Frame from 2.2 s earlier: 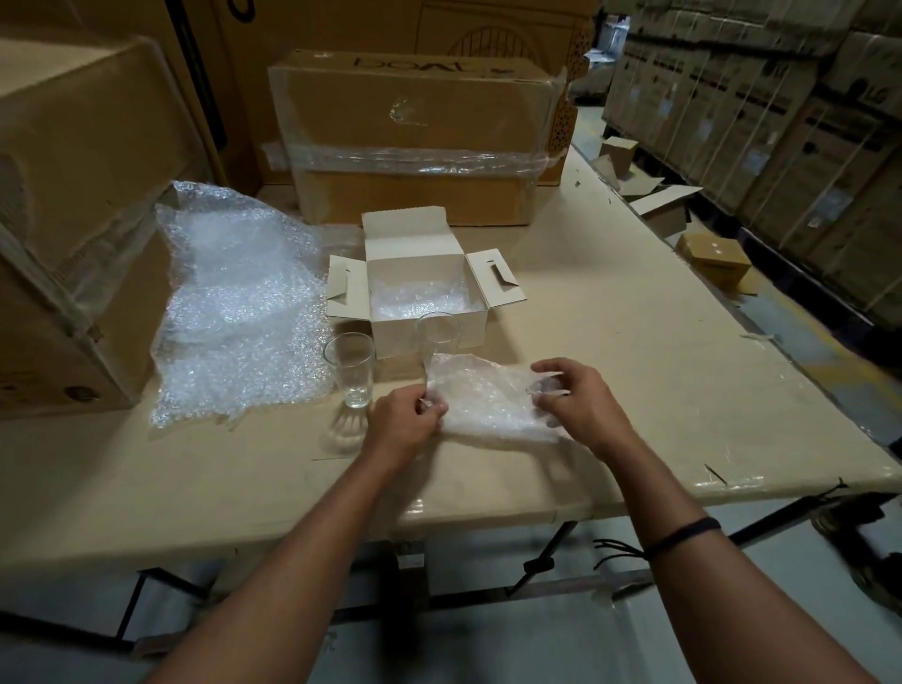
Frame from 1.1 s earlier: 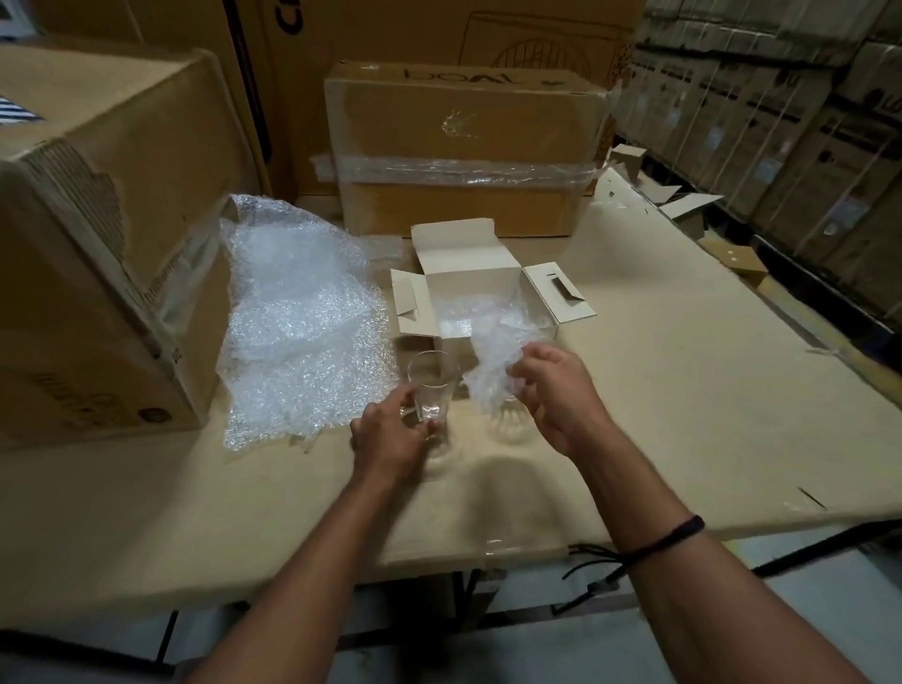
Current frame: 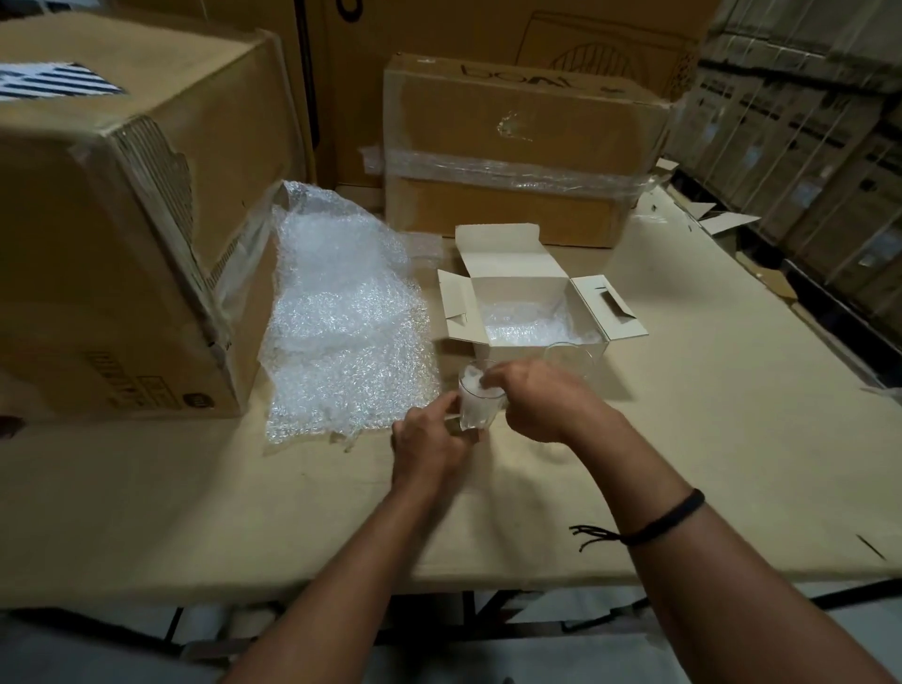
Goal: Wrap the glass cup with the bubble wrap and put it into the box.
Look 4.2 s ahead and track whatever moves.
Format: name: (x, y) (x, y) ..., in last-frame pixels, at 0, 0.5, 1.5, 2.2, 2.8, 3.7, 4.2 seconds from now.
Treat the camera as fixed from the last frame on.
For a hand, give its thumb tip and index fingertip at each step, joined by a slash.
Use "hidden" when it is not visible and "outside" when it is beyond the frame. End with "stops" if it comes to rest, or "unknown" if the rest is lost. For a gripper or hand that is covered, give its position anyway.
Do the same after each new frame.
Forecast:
small bubble wrap sheet: hidden hidden (348, 346) (341, 368) (444, 490) (634, 452) (623, 451)
left hand: (482, 418)/(466, 395) (428, 416)/(425, 379) (328, 328)/(333, 318) (383, 418)/(388, 414) (516, 565)/(511, 548) (583, 470)/(570, 475) (583, 462)/(566, 461)
right hand: (521, 402)/(474, 380) (536, 427)/(533, 396) (501, 445)/(515, 419) (502, 446)/(511, 431) (494, 461)/(508, 469) (725, 442)/(692, 424) (646, 443)/(644, 395)

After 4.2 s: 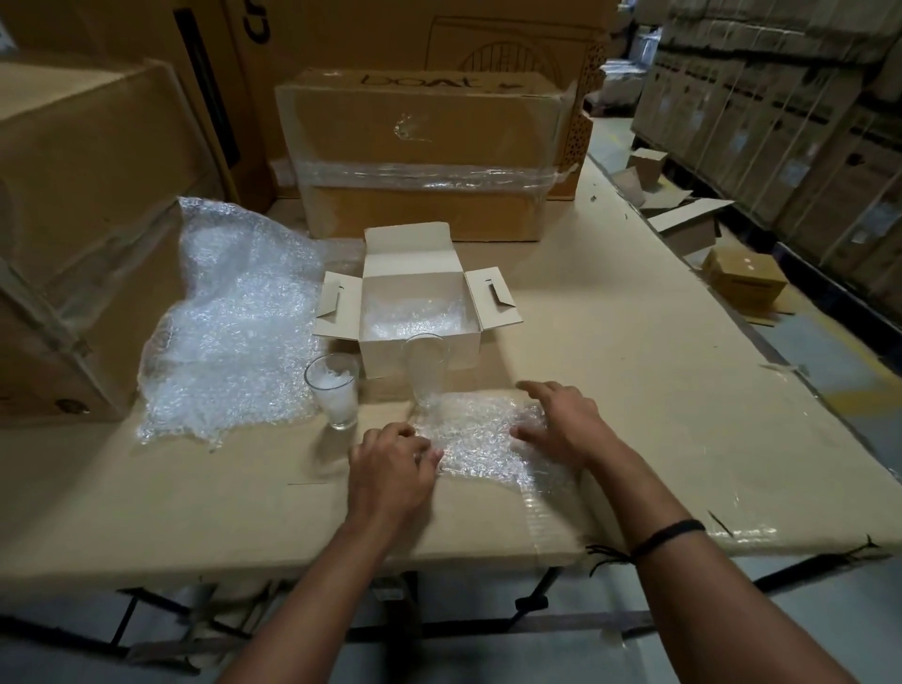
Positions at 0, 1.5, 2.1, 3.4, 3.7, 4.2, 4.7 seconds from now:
clear glass cup: (335, 391) (337, 390) (332, 397) (333, 391) (328, 376) (404, 284) (392, 323)
clear glass cup: (427, 371) (427, 371) (427, 371) (427, 371) (427, 371) (420, 370) (389, 370)
small bubble wrap sheet: (335, 391) (336, 395) (332, 407) (326, 406) (323, 390) (401, 301) hidden
small bubble wrap sheet: (486, 437) (484, 349) (316, 365) (339, 376) (332, 363) (407, 270) (391, 319)
left hand: (437, 449)/(430, 450) (353, 424)/(334, 400) (343, 421)/(331, 407) (346, 423)/(336, 398) (351, 433)/(337, 395) (440, 401)/(413, 366) (404, 397)/(376, 370)
right hand: (511, 428)/(518, 382) (476, 361)/(487, 361) (348, 382)/(332, 374) (312, 395)/(346, 361) (306, 388)/(342, 356) (399, 267)/(422, 271) (378, 297)/(406, 318)

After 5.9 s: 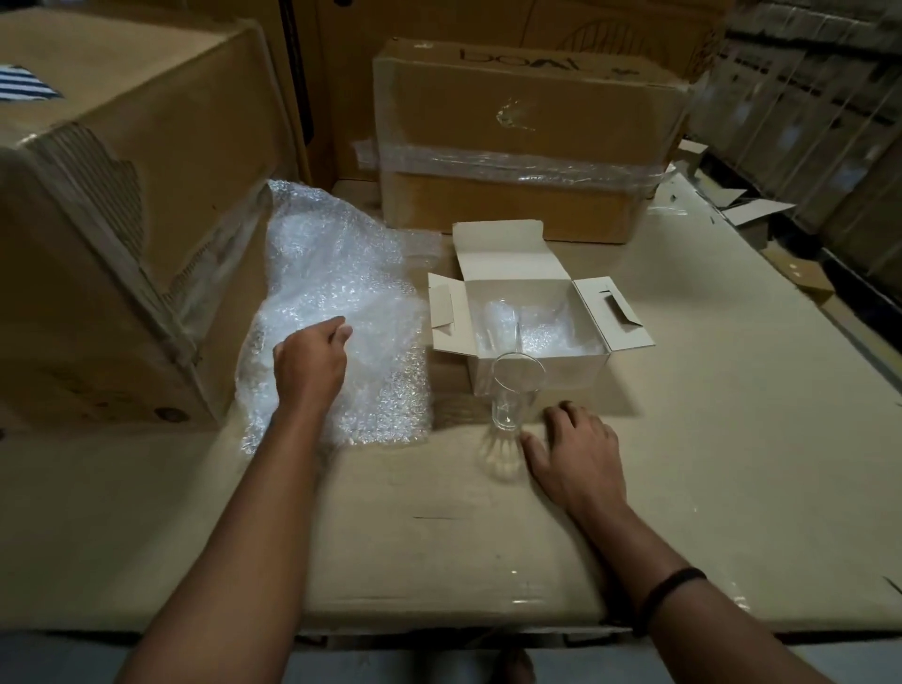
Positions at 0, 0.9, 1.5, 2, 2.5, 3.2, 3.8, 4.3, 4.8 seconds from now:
small bubble wrap sheet: (345, 346) (476, 467) (601, 461) (636, 491) (657, 477) (637, 483) (589, 481) (614, 490) (584, 434)
left hand: (342, 325)/(339, 318) (488, 535)/(470, 531) (548, 486)/(534, 500) (613, 500)/(614, 515) (656, 530)/(626, 486) (594, 501)/(610, 489) (538, 479)/(548, 464) (576, 544)/(590, 538) (526, 487)/(534, 467)
right hand: (529, 434)/(549, 423) (504, 481)/(525, 498) (697, 463)/(704, 442) (675, 414)/(642, 421) (686, 434)/(684, 412) (643, 448)/(651, 370) (643, 438)/(650, 437) (678, 441)/(639, 434) (636, 439)/(623, 435)

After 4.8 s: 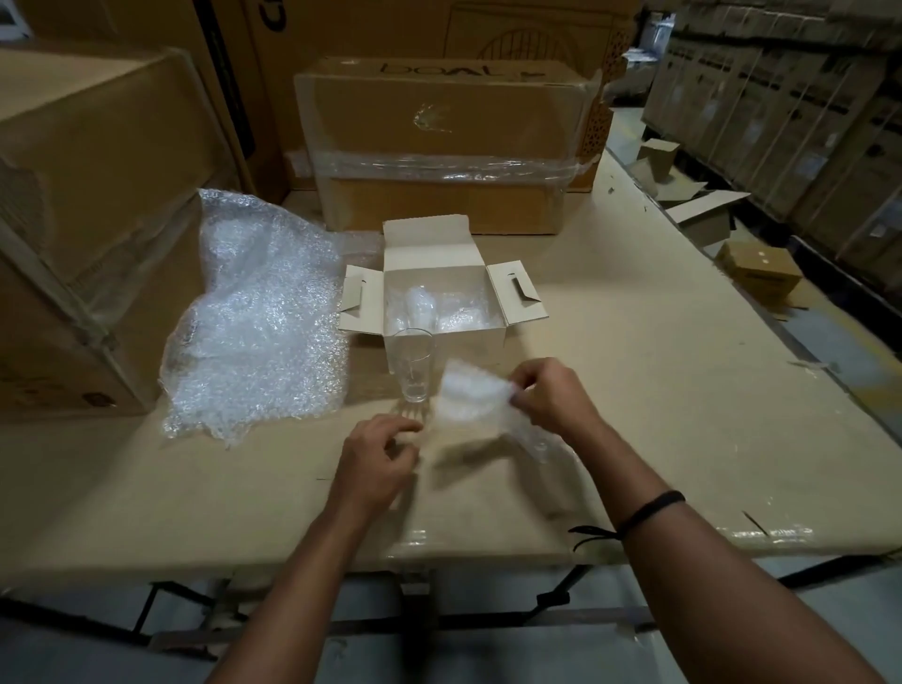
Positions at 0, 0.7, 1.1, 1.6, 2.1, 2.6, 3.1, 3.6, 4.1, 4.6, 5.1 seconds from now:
clear glass cup: (411, 367) (411, 377) (402, 385) (400, 392) (399, 381) stops
small bubble wrap sheet: (486, 402) (502, 391) (403, 336) (385, 376) (384, 376) (384, 382) (399, 386) stops
small bubble wrap sheet: hidden hidden hidden hidden hidden hidden hidden (252, 357) (243, 358) (316, 423) (412, 467)
left hand: (416, 446)/(425, 428) (428, 403)/(409, 380) (419, 416)/(404, 391) (418, 417)/(394, 407) (417, 408)/(403, 383) (415, 406)/(401, 383) (396, 417)/(387, 376) (263, 352)/(266, 309) (271, 350)/(268, 348) (357, 483)/(356, 482) (419, 509)/(404, 479)
right hand: (524, 400)/(510, 397) (521, 400)/(527, 390) (433, 341)/(432, 331) (430, 380)/(403, 371) (427, 373)/(376, 358) (411, 382)/(379, 355) (461, 376)/(455, 358) (448, 396)/(460, 394) (450, 395)/(461, 390) (442, 393)/(451, 428) (491, 438)/(474, 445)

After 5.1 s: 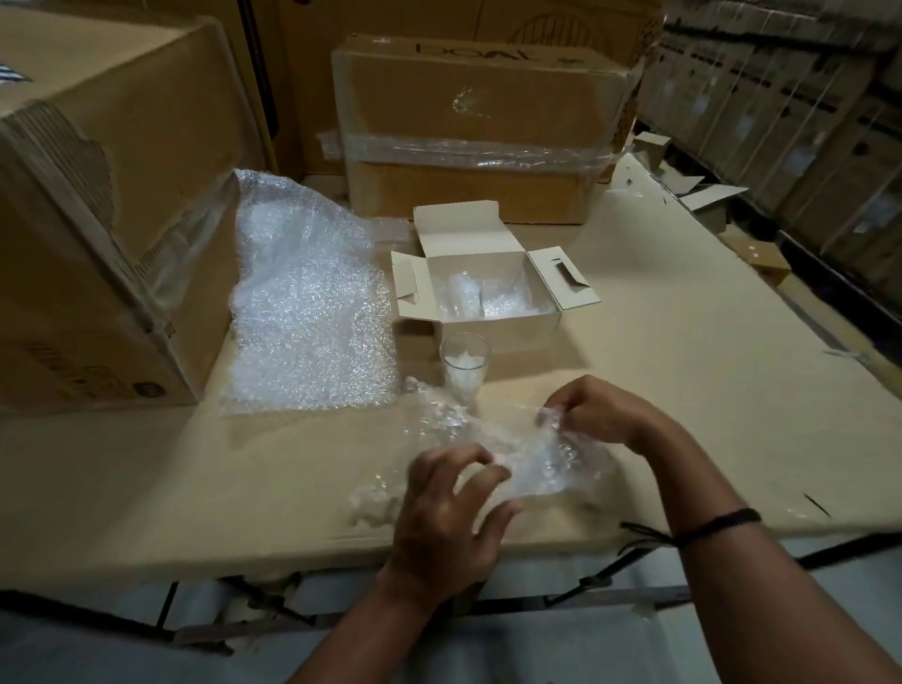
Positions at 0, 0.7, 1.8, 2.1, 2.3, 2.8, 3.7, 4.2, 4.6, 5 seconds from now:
small bubble wrap sheet: (493, 454) (560, 423) (592, 411) (597, 410) (605, 412) (634, 405) (640, 426) (623, 422) (612, 429) (586, 434)
left hand: (518, 495)/(505, 466) (517, 470)/(519, 450) (574, 467)/(548, 429) (532, 476)/(538, 439) (511, 461)/(528, 430) (533, 436)/(529, 395) (599, 447)/(600, 415) (568, 443)/(582, 435) (576, 415)/(554, 434) (526, 441)/(554, 419)
right hand: (560, 425)/(547, 432) (660, 377)/(633, 357) (631, 428)/(630, 418) (602, 446)/(620, 390) (595, 420)/(605, 377) (626, 421)/(611, 408) (625, 402)/(626, 385) (659, 422)/(644, 423) (633, 391)/(611, 368) (594, 396)/(593, 340)

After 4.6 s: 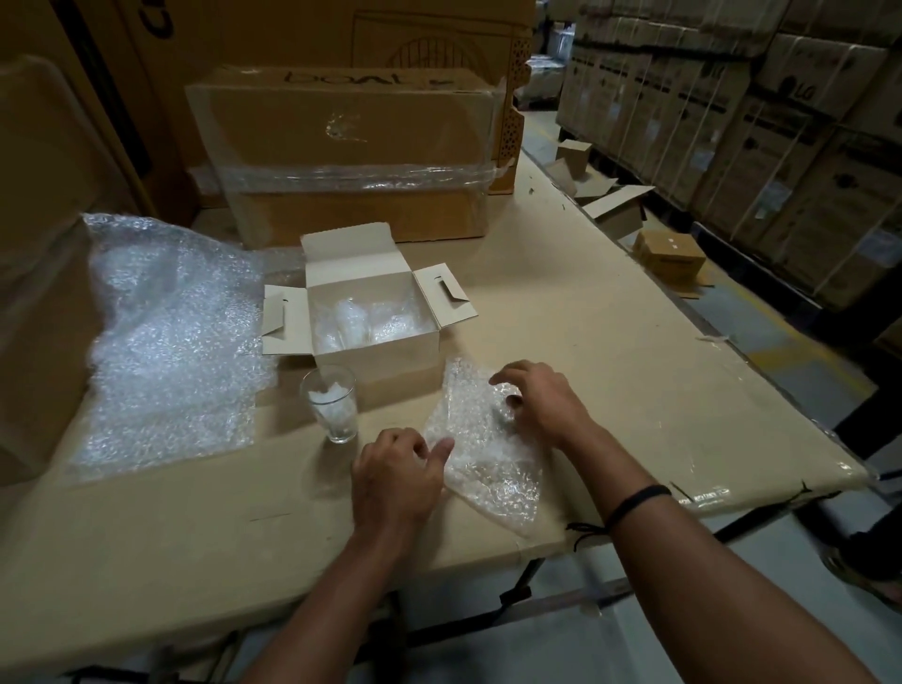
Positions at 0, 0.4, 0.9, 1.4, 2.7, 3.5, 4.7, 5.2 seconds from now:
small bubble wrap sheet: (489, 444) (466, 452) (473, 438) (462, 460) (308, 379) (323, 385) (323, 394) (322, 396)
left hand: (444, 437)/(426, 458) (399, 469)/(422, 443) (414, 460)/(435, 457) (453, 497)/(458, 480) (350, 432)/(326, 423) (349, 427)/(334, 407) stops
right hand: (513, 401)/(492, 381) (478, 410)/(478, 354) (538, 400)/(512, 402) (474, 432)/(451, 427) (351, 369)/(330, 364) (372, 392)/(328, 376) (354, 393)/(314, 384) (334, 400)/(313, 385)

